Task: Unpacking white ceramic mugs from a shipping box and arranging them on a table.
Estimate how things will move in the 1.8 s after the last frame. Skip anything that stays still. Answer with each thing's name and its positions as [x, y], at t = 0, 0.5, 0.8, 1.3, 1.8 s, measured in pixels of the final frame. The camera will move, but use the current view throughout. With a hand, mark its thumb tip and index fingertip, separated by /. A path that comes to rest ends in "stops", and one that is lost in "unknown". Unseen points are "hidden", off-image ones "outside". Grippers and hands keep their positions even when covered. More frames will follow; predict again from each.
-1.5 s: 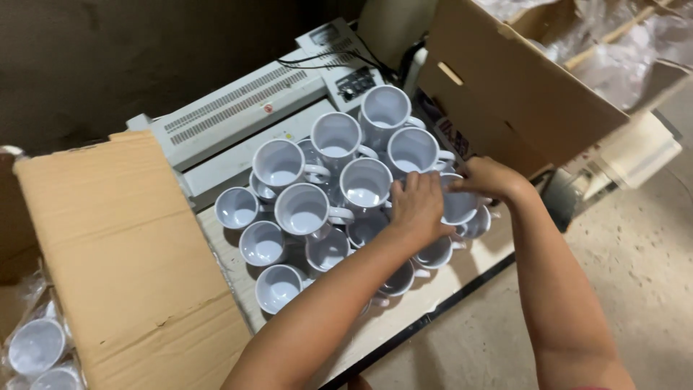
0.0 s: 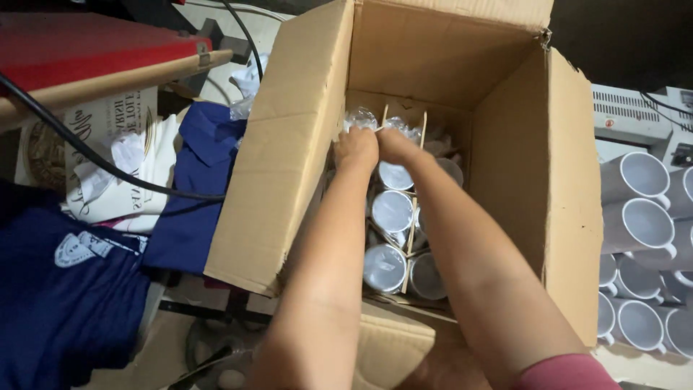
white mug in clear plastic wrap: [361, 126] [360, 122] [360, 123] [402, 130] [427, 106]
left hand: [368, 137]/[365, 136] [361, 131]/[358, 127] [361, 131]/[358, 127] [375, 112]/[394, 133] [389, 74]/[410, 96]
right hand: [369, 153]/[371, 147] [362, 150]/[367, 142] [359, 144]/[363, 132] [428, 112]/[428, 105] [476, 82]/[460, 81]

